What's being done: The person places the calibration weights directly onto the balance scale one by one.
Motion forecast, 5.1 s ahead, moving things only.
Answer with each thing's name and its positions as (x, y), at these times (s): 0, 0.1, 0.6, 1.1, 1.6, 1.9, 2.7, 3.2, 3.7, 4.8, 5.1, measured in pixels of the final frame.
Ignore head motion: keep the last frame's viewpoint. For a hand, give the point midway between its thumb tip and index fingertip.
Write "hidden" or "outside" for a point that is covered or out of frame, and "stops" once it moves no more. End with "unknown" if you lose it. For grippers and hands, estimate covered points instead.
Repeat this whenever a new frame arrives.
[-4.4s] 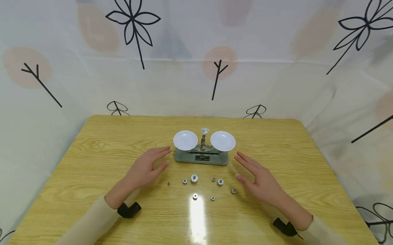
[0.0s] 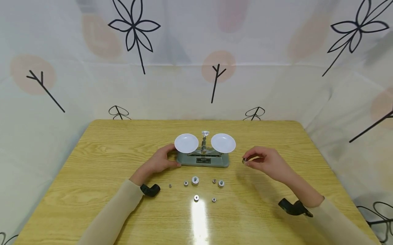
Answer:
medium silver calibration weight: (244, 161) (245, 158) (242, 139) (233, 134) (225, 134) (220, 137) (217, 142) stops
right hand: (251, 163) (251, 160) (246, 141) (238, 137) (231, 136) (226, 138) (224, 140) (230, 140) (241, 144) (238, 171) (231, 179)

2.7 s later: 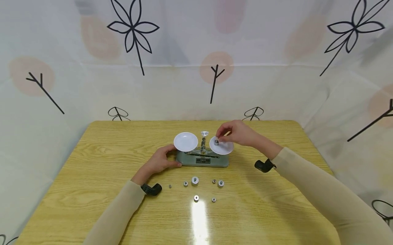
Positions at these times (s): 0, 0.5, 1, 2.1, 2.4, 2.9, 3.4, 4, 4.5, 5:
right hand: (224, 140) (229, 140) (240, 144) (238, 171) (231, 178) (227, 186) stops

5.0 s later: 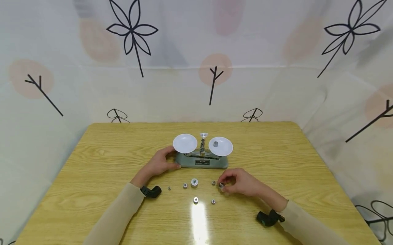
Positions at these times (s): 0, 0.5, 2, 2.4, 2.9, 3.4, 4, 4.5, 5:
large silver calibration weight: (222, 186) (224, 182) (238, 158) (237, 153) (232, 148) (227, 144) (222, 143) stops
right hand: (225, 188) (229, 184) (243, 160) (242, 155) (238, 149) (233, 145) (228, 145) (230, 143) (236, 142)

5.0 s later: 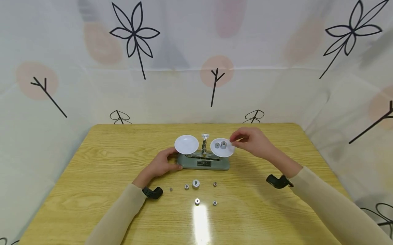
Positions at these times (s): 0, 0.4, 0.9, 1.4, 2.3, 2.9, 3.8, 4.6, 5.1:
small silver calibration weight: (215, 184) (215, 184) (215, 184) (215, 184) (215, 184) (217, 184) (223, 182) (229, 174) (232, 165)
right hand: (237, 144) (242, 147) (242, 156) (235, 171) (218, 186) (219, 188) (227, 185) (235, 174) (238, 166)

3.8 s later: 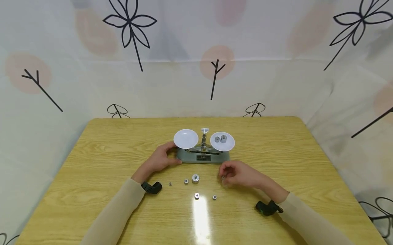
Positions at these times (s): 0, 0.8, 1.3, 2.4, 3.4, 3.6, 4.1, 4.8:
small silver calibration weight: (223, 178) (230, 169) (233, 161) (235, 146) (224, 145) stops
right hand: (228, 180) (235, 170) (239, 162) (240, 148) (230, 147) (230, 147) (232, 146) (240, 149)

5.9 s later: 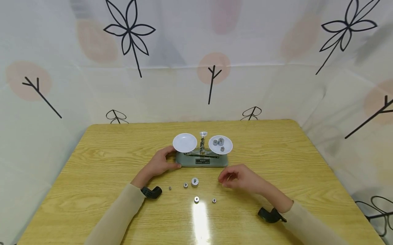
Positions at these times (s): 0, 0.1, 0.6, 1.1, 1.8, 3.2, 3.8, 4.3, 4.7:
small silver calibration weight: (214, 201) (214, 201) (214, 201) (214, 201) (215, 202) (214, 200) (214, 190) (217, 182) (222, 175)
right hand: (226, 184) (225, 188) (219, 201) (220, 204) (219, 206) (219, 200) (220, 191) (223, 184) (227, 177)

